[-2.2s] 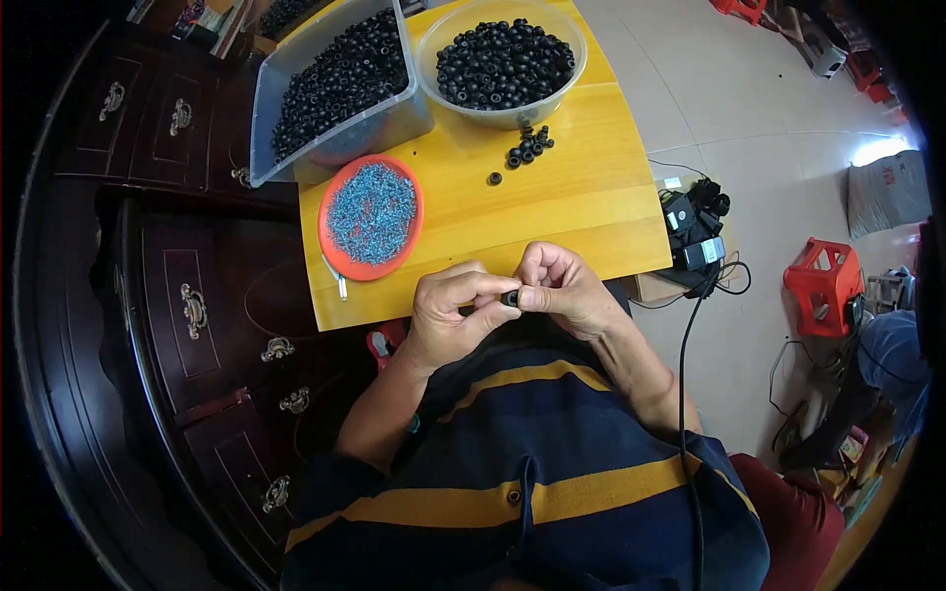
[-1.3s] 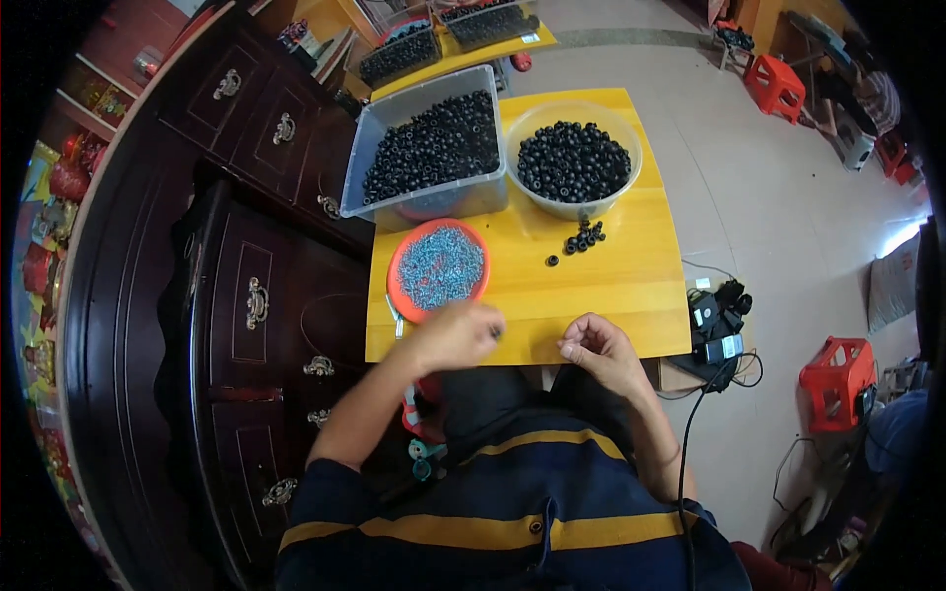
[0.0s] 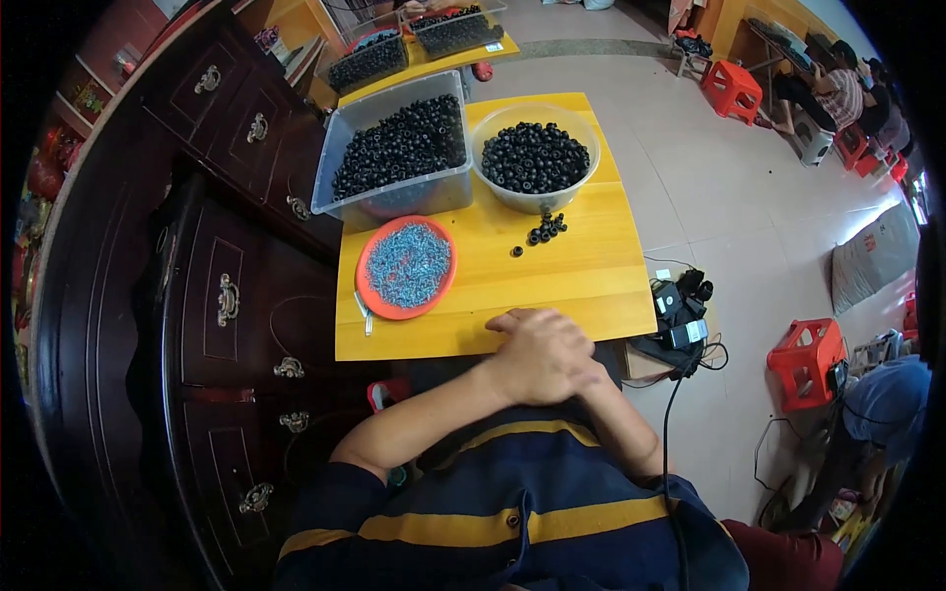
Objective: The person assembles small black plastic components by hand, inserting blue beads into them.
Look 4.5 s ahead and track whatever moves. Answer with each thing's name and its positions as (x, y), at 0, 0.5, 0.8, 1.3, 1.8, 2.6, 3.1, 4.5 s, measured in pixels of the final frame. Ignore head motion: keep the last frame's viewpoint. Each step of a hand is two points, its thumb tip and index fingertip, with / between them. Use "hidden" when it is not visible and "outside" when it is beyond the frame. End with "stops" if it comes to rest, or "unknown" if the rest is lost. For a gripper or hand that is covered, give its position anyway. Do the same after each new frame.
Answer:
small black plastic wheel: (516, 251) (516, 251) (518, 255) (520, 263) (523, 270) hidden hidden hidden
left hand: (595, 376)/(581, 353) (410, 291)/(408, 284) (422, 294)/(423, 287) (424, 292)/(423, 286) (425, 293)/(424, 291) (471, 290)/(472, 285) (505, 307)/(504, 298) (502, 298)/(500, 303)
right hand: (510, 350)/(504, 324) (522, 260)/(522, 249) (513, 253)/(516, 243) (520, 268)/(528, 261) (524, 279)/(527, 267) (517, 284)/(508, 302) (514, 296)/(511, 311) (513, 297)/(512, 309)

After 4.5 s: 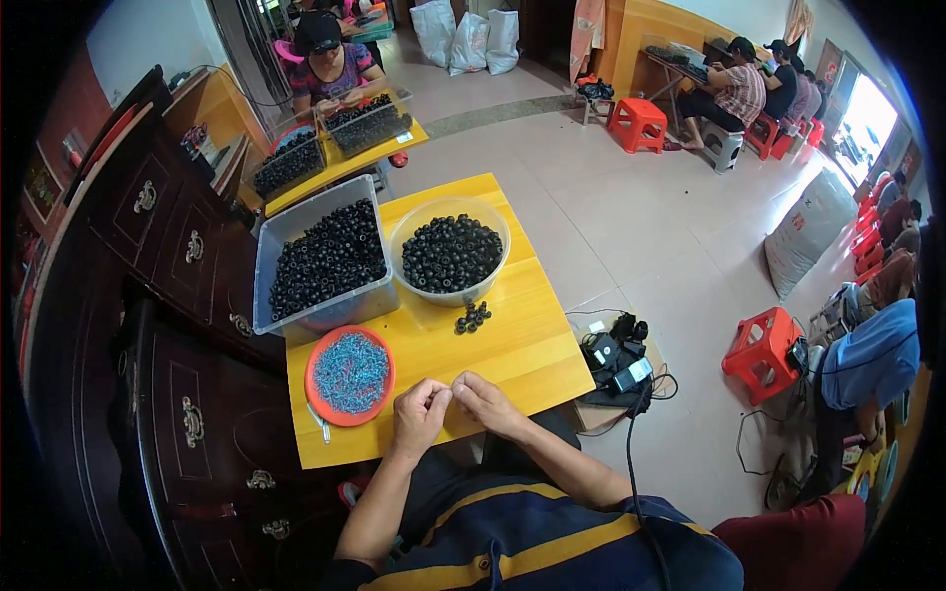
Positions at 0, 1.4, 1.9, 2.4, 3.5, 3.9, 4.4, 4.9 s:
small black plastic wheel: hidden hidden hidden (465, 387) (469, 385) (468, 387) (484, 376) (499, 366)
left hand: (446, 389)/(445, 394) (447, 396)/(447, 397) (448, 399)/(447, 398) (451, 399)/(451, 398) (456, 391)/(456, 389) (457, 388)/(456, 387) (479, 395)/(478, 371) (479, 341)/(477, 323)
right hand: (457, 387)/(458, 396) (462, 392)/(451, 382) (464, 386)/(455, 385) (467, 385)/(465, 387) (474, 386)/(462, 381) (472, 387)/(462, 384) (479, 375)/(469, 372) (506, 367)/(496, 361)

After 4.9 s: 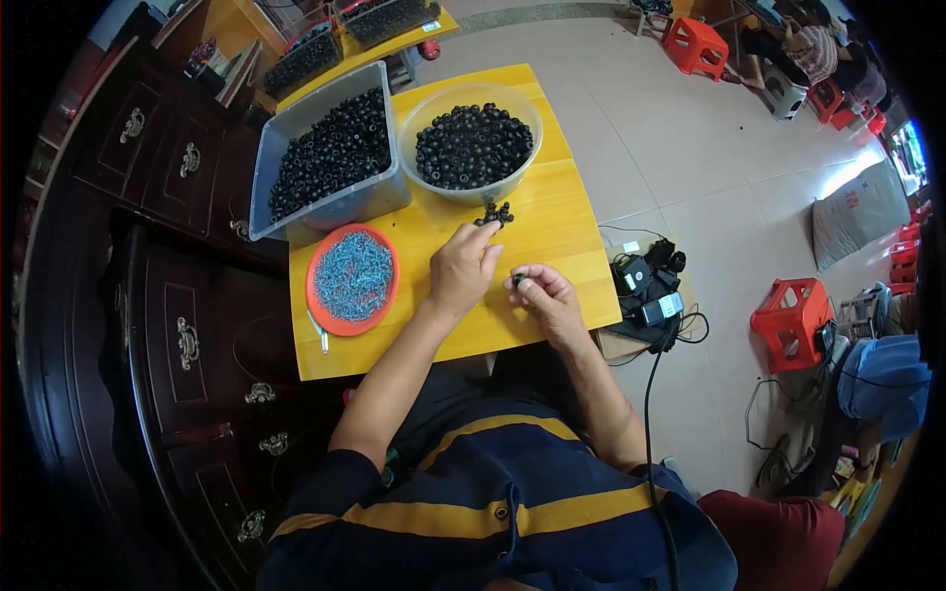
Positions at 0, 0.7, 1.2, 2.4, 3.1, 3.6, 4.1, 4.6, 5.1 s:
small black plastic wheel: (517, 279) (521, 278) (496, 292) (472, 316) stops
small black plastic wheel: hidden (502, 233) (465, 294) (459, 319) (467, 324) stops
left hand: (497, 248)/(496, 227) (510, 233)/(509, 227) (466, 297)/(466, 288) (459, 322)/(458, 313) (466, 330)/(465, 322) stops
right hand: (525, 282)/(514, 273) (528, 280)/(515, 270) (503, 290)/(491, 282) (481, 315)/(473, 308) (482, 318)/(477, 312) stops

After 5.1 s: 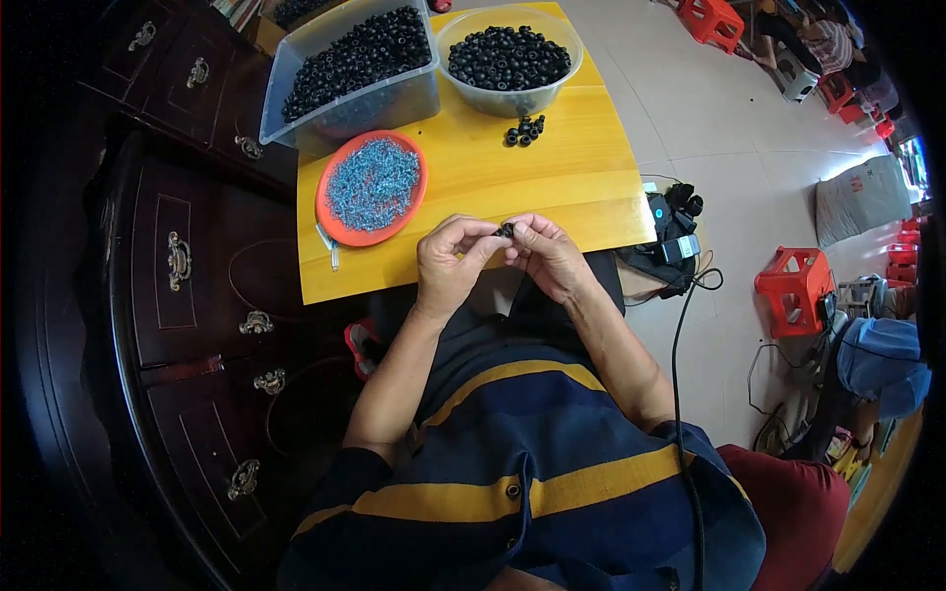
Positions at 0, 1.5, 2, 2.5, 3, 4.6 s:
small black plastic wheel: (507, 229) (511, 250) (506, 245) (507, 247) (506, 250) (517, 238)
small black plastic wheel: (498, 233) (507, 250) (500, 245) (501, 247) (502, 250) (512, 240)
left hand: (496, 239)/(495, 232) (510, 268)/(517, 242) (509, 257)/(510, 234) (507, 259)/(513, 231) (507, 267)/(516, 237) (509, 250)/(510, 233)
right hand: (521, 222)/(511, 226) (519, 243)/(525, 234) (516, 235)/(510, 254) (516, 236)/(513, 256) (515, 237)/(502, 254) (530, 230)/(522, 242)

